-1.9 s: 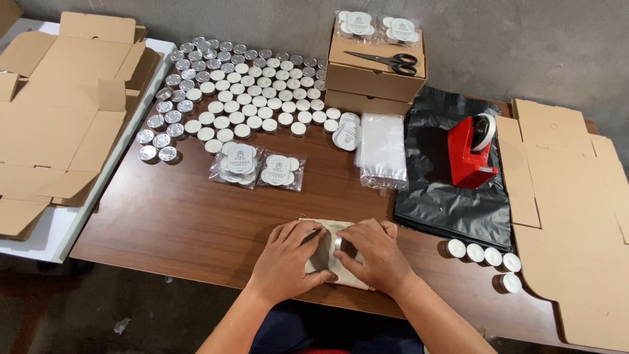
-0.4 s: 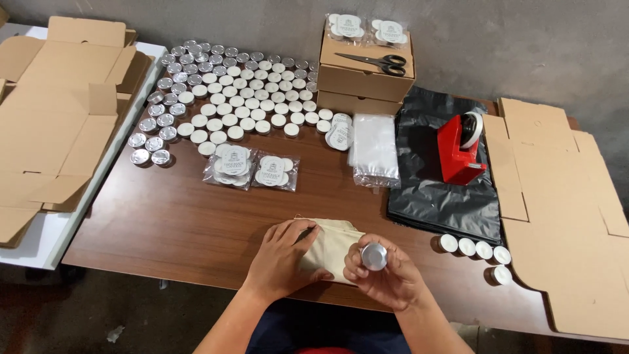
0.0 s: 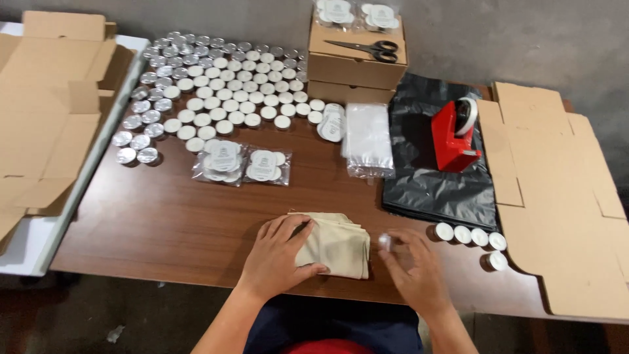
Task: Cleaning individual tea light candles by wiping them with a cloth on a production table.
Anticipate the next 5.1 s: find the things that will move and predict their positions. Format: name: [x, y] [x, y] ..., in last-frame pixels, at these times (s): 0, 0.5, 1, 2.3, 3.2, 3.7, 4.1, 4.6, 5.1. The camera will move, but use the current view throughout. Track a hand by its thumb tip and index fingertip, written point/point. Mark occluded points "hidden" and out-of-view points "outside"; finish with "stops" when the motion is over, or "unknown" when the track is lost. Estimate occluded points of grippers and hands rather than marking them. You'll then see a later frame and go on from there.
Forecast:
tea light candle: [384, 241] [479, 257] stops
tea light candle: [195, 145] [195, 145] [195, 145] [193, 147] [317, 242] stops
left hand: [327, 268]/[311, 226] [326, 268]/[312, 225] [326, 266]/[312, 225] [193, 155]/[192, 144] [316, 252]/[321, 234] [325, 268]/[308, 213] stops
right hand: [382, 252]/[386, 235] [474, 263]/[479, 258] [478, 267]/[490, 261] [367, 266]/[371, 245] [358, 259]/[358, 239] [321, 251]/[315, 237] [319, 254]/[322, 242] [323, 258]/[314, 245] [318, 251]/[317, 237]

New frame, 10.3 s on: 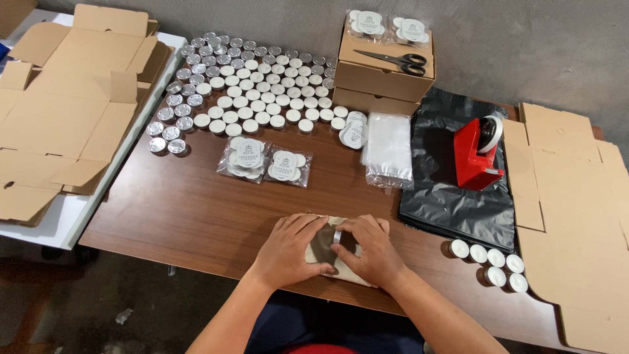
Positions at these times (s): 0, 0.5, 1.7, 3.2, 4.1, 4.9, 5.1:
tea light candle: [338, 235] [336, 244] [339, 242] [339, 239] [333, 254] [337, 239] [340, 236]
right hand: [334, 246]/[339, 231] [329, 250]/[331, 236] [332, 256]/[336, 234] [334, 243]/[336, 230] [326, 263]/[327, 245] [334, 243]/[332, 228] [331, 247]/[337, 230]

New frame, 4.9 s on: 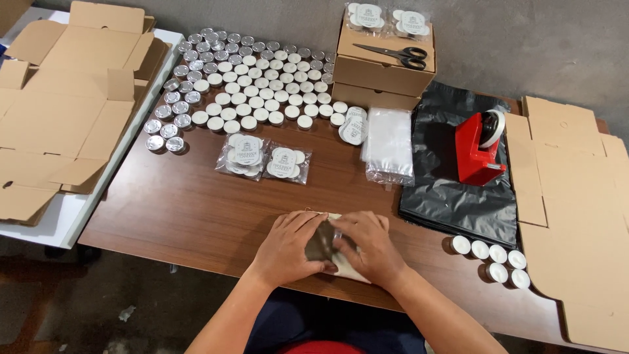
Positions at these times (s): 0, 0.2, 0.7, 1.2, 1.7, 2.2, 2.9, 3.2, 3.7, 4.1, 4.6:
right hand: [334, 241]/[332, 226] [331, 245]/[337, 228] [334, 236]/[336, 227] [337, 234]/[335, 229] [334, 241]/[336, 227] [329, 258]/[330, 241] [333, 245]/[333, 228] [328, 253]/[330, 236] [330, 243]/[334, 228] [330, 246]/[336, 228] [333, 251]/[334, 233]

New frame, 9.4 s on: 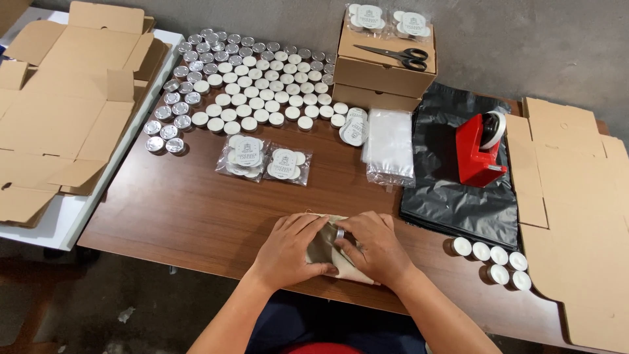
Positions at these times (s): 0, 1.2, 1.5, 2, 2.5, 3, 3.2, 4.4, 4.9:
tea light candle: [340, 234] [351, 229] [361, 224] [335, 252] [334, 253] [336, 243] [342, 226] [337, 245] [336, 242]
left hand: [335, 271]/[329, 220] [324, 255]/[332, 227] [320, 236]/[319, 214] [322, 263]/[322, 233] [328, 270]/[326, 228] stops
right hand: [337, 241]/[337, 227] [346, 236]/[350, 219] [362, 225]/[358, 210] [331, 264]/[332, 244] [327, 265]/[329, 244] [330, 255]/[333, 235] [338, 234]/[341, 217] [330, 257]/[335, 237] [332, 249]/[335, 234]

